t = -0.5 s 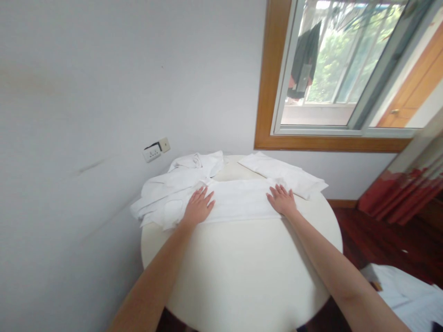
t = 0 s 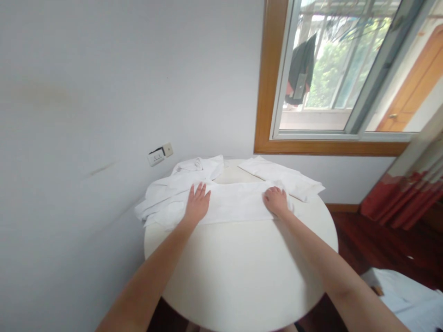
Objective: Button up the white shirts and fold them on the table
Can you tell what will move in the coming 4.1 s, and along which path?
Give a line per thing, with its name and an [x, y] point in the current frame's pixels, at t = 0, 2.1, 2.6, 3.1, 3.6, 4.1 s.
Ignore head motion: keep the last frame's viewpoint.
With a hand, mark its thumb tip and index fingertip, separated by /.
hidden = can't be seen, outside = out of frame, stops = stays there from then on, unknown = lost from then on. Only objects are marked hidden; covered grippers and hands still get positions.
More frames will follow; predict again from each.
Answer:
folded white shirt: [237, 202] [256, 213] [284, 175] [278, 172] stops
left hand: [209, 199]/[213, 192] [209, 230]/[207, 210] [232, 193]/[234, 178] [248, 176]/[238, 167] [237, 190]/[236, 177] [199, 176]/[197, 169]
right hand: [264, 196]/[265, 195] [292, 195]/[288, 193] unknown

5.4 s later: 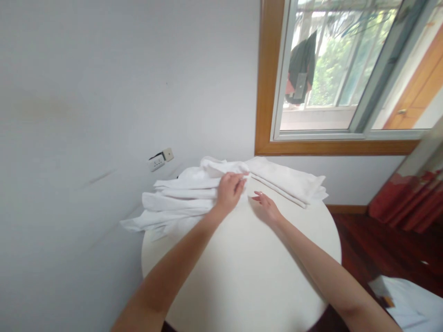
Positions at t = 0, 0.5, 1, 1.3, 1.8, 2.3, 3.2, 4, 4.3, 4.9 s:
unfolded white shirt: [190, 196] [206, 214] [216, 215] [221, 215] [218, 229] [228, 245] [226, 239] [250, 274] [253, 263] [256, 275]
left hand: [244, 180]/[248, 175] [277, 248]/[278, 247] [230, 199]/[230, 195] [228, 212]/[225, 210] [256, 251]/[252, 251] [272, 253]/[278, 248] [208, 216]/[203, 216] [261, 255]/[261, 259] [236, 211]/[231, 218] [221, 197]/[219, 202]
right hand: [260, 194]/[252, 192] [261, 195]/[256, 199] [267, 206]/[261, 201] [273, 199]/[270, 192] [262, 213]/[264, 205] [263, 212]/[257, 208] [253, 213]/[252, 202] [262, 213]/[255, 209] [259, 211]/[256, 213] [256, 224]/[252, 224]

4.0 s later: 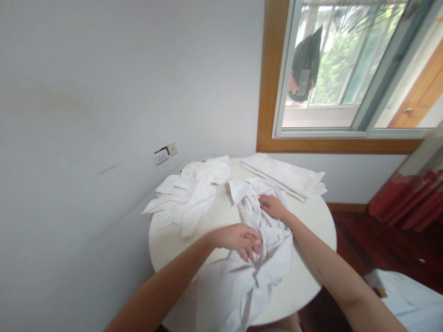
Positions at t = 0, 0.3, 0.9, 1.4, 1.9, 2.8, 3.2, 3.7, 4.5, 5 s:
unfolded white shirt: [249, 261] [252, 252] [255, 262] [253, 258] [253, 258] [258, 258] [257, 255] [254, 257] [247, 253] [247, 256]
left hand: [260, 242]/[260, 246] [237, 204]/[232, 210] [223, 190]/[221, 194] [246, 178]/[245, 184] unknown
right hand: [262, 207]/[255, 202] [259, 204]/[256, 206] [255, 216]/[252, 216] [250, 203]/[251, 200] [252, 201]/[251, 204] [283, 200]/[284, 198] [253, 192]/[250, 187] [258, 188]/[257, 188] [274, 180]/[274, 182] [272, 188]/[277, 190]

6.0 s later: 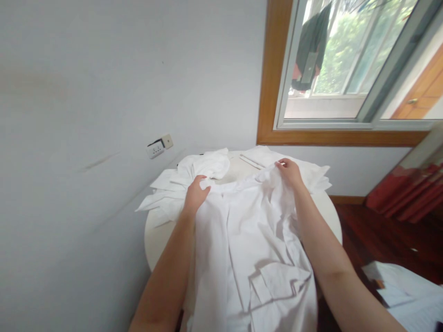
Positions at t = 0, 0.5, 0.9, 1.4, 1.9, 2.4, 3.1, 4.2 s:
unfolded white shirt: [249, 251] [252, 258] [252, 259] [251, 259] [252, 259] [250, 259] [248, 255] [239, 255]
left hand: [208, 187]/[206, 178] [239, 195]/[243, 186] [222, 190]/[222, 185] [229, 200]/[238, 197] [217, 195]/[216, 200] [228, 204]/[224, 212] [232, 213]/[224, 217] [215, 211]/[208, 220]
right hand: [277, 163]/[277, 165] [244, 195]/[238, 191] [246, 190]/[244, 190] [249, 187]/[245, 187] [246, 189]/[242, 189] [236, 198]/[238, 191] [256, 188]/[256, 185] [256, 187]/[255, 186]

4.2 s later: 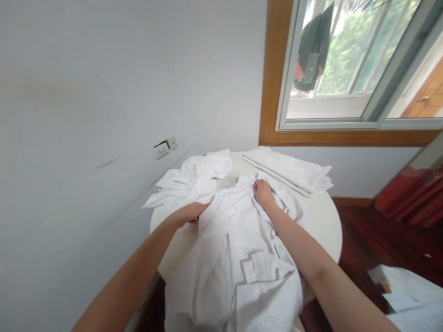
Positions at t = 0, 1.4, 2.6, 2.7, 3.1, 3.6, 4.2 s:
left hand: [215, 208]/[209, 216] [184, 196]/[176, 200] [176, 198]/[170, 200] [179, 197]/[174, 196] [215, 208]/[223, 207] [218, 208]/[224, 205] [221, 211]/[225, 206]
right hand: [256, 186]/[255, 185] [258, 188]/[254, 180] [263, 218]/[257, 222] [260, 222]/[249, 220] [237, 237]/[227, 225] [260, 241]/[255, 243] [233, 256]/[226, 253]

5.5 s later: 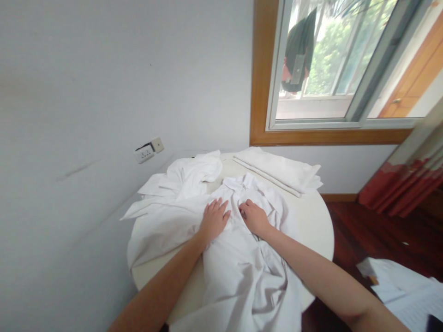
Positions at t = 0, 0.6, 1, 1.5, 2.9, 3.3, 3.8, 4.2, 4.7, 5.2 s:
unfolded white shirt: [239, 251] [236, 250] [235, 251] [235, 248] [231, 251] [228, 247] [228, 248] [231, 249] stops
left hand: [229, 213]/[228, 203] [205, 196]/[202, 196] [201, 193]/[197, 193] [203, 196]/[199, 198] [223, 188]/[226, 187] [232, 191]/[232, 187] [231, 187]/[232, 179] [230, 202]/[230, 193] [227, 207]/[227, 197] [234, 198]/[234, 201]
right hand: [241, 215]/[240, 213] [236, 218]/[241, 220] [240, 218]/[241, 221] [235, 215]/[243, 221] [237, 232]/[232, 227] [240, 230]/[232, 225] [239, 227]/[236, 220] [256, 207]/[248, 202] [265, 204]/[263, 200] [262, 202]/[264, 201]

